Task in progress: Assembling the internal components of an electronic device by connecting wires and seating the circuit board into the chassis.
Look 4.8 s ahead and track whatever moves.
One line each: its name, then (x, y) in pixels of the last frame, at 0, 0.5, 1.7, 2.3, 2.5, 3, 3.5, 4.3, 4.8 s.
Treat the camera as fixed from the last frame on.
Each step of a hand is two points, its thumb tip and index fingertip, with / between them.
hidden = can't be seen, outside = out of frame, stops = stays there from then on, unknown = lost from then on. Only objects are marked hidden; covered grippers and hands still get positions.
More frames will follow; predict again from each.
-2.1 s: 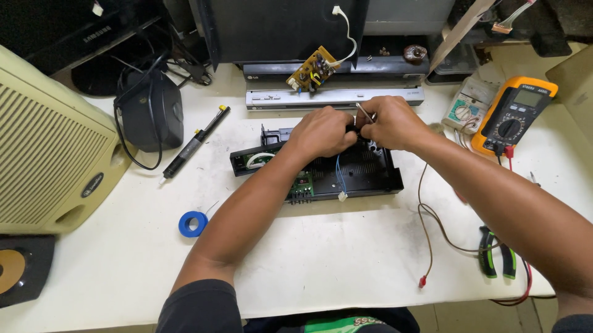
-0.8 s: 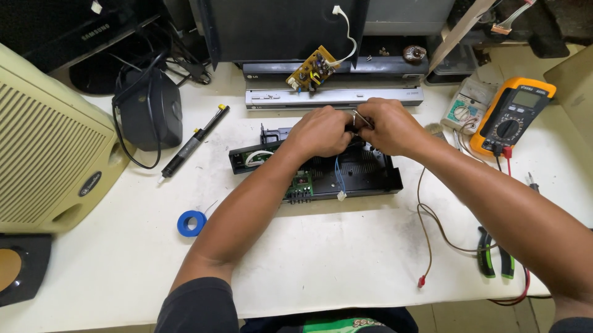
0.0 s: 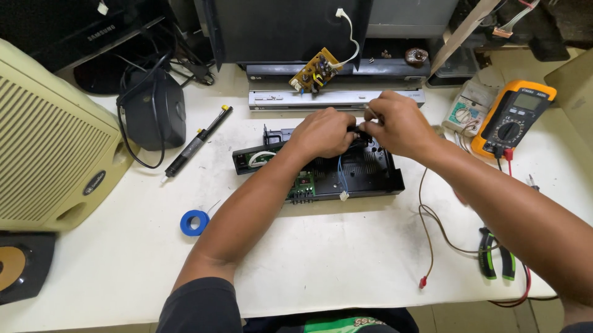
black-handled screwdriver: (374, 116) (409, 135) (374, 144) stops
right hand: (369, 123)/(370, 122) (407, 142)/(395, 121) (377, 153)/(377, 143) (379, 151)/(372, 145) (367, 158)/(362, 156) (369, 152)/(380, 143) (367, 151)/(373, 139) (373, 153)/(386, 132) (375, 160)/(384, 136)

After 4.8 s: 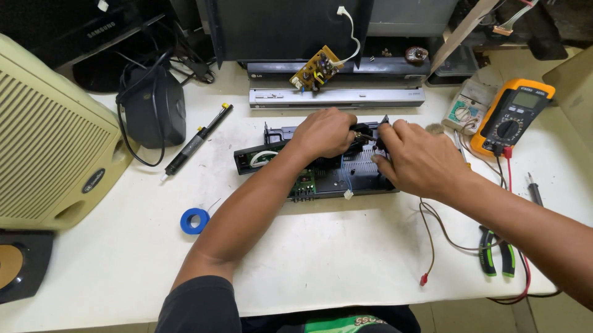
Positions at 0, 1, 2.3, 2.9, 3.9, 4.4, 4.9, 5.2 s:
right hand: (377, 158)/(386, 133) (371, 154)/(393, 146) (388, 152)/(386, 142) (374, 140)/(391, 135) (379, 155)/(381, 143) (377, 134)/(398, 132) (375, 145)/(393, 139) (384, 159)/(385, 143)

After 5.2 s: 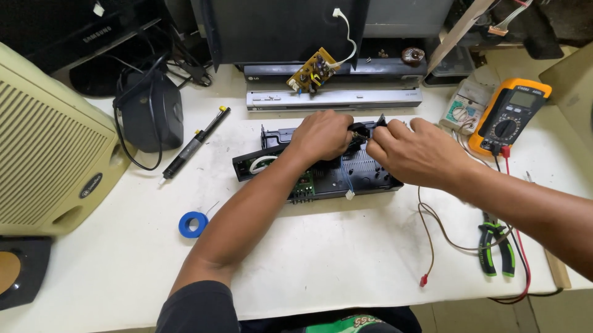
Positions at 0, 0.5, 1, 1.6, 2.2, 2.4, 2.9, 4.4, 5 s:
black-handled screwdriver: (370, 140) (371, 137) (376, 141) (382, 143) (375, 140) (369, 140) (367, 139) (410, 140) (361, 226)
left hand: (350, 134)/(346, 134) (352, 134)/(344, 135) (351, 132)/(345, 134) (351, 134)/(345, 134) (352, 133)/(345, 134) (353, 132)/(344, 133) (352, 133)/(344, 134) (354, 131)/(353, 120) (302, 141)/(294, 119)
right hand: (382, 159)/(383, 144) (379, 152)/(383, 137) (371, 151)/(387, 134) (379, 154)/(399, 138) (381, 152)/(388, 140) (386, 149)/(378, 143) (379, 154)/(373, 148) (397, 146)/(412, 141) (368, 233)/(371, 225)

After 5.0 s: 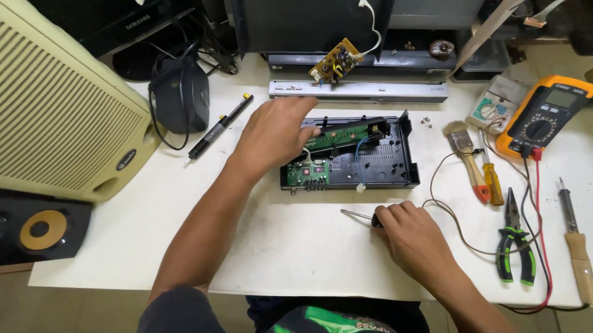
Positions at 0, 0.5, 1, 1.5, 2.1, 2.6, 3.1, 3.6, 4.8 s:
black-handled screwdriver: (372, 219) (374, 217) (389, 222) (425, 228) (415, 233) (414, 234) (426, 187) (418, 175) (405, 175)
black front panel with long green circuit board: (324, 141) (330, 140) (347, 146) (341, 144) stops
left hand: (318, 131)/(312, 109) (307, 160)/(311, 130) (307, 153)/(324, 128) (361, 185)/(350, 139) (281, 84)/(300, 82) (282, 79)/(290, 82) (374, 126)/(383, 124) (383, 143)/(386, 140) (379, 142)/(390, 118)
right hand: (379, 227)/(382, 220) (375, 223)/(379, 208) (391, 229)/(399, 212) (421, 238)/(426, 213) (408, 242)/(413, 220) (408, 244)/(410, 222) (425, 198)/(430, 177) (420, 191)/(422, 170) (391, 182)/(382, 133)

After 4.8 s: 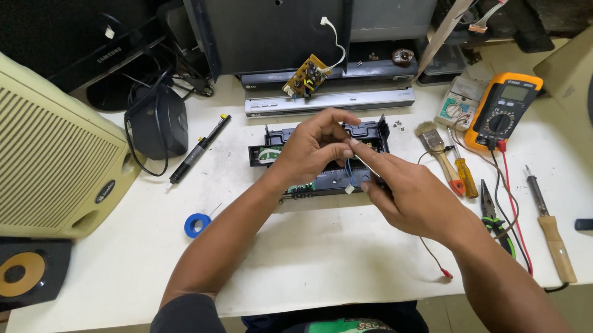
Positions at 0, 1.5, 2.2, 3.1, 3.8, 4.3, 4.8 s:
black-handled screwdriver: (378, 178) hidden hidden (325, 162) (323, 167) hidden hidden
left hand: (351, 148)/(357, 125) (297, 169)/(305, 137) (300, 169)/(307, 137) (301, 153)/(307, 135) (304, 154)/(307, 137) (304, 153)/(305, 140) (306, 145)/(307, 140)
right hand: (366, 186)/(352, 140) (332, 166)/(318, 155) (335, 169)/(320, 153) (331, 167)/(329, 156) (323, 171)/(317, 158) (329, 171)/(320, 150) (325, 169)/(321, 149)

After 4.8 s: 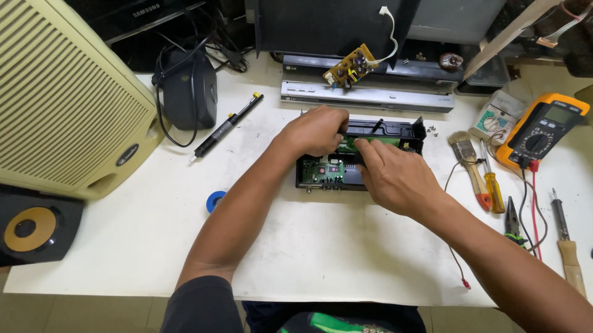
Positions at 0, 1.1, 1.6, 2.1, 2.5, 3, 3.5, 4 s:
right hand: (362, 165)/(361, 144) (352, 167)/(366, 152) (355, 154)/(366, 130) (360, 158)/(356, 142) (363, 159)/(365, 150) (366, 162)/(363, 152) (362, 157)/(367, 149) (369, 159)/(366, 149)

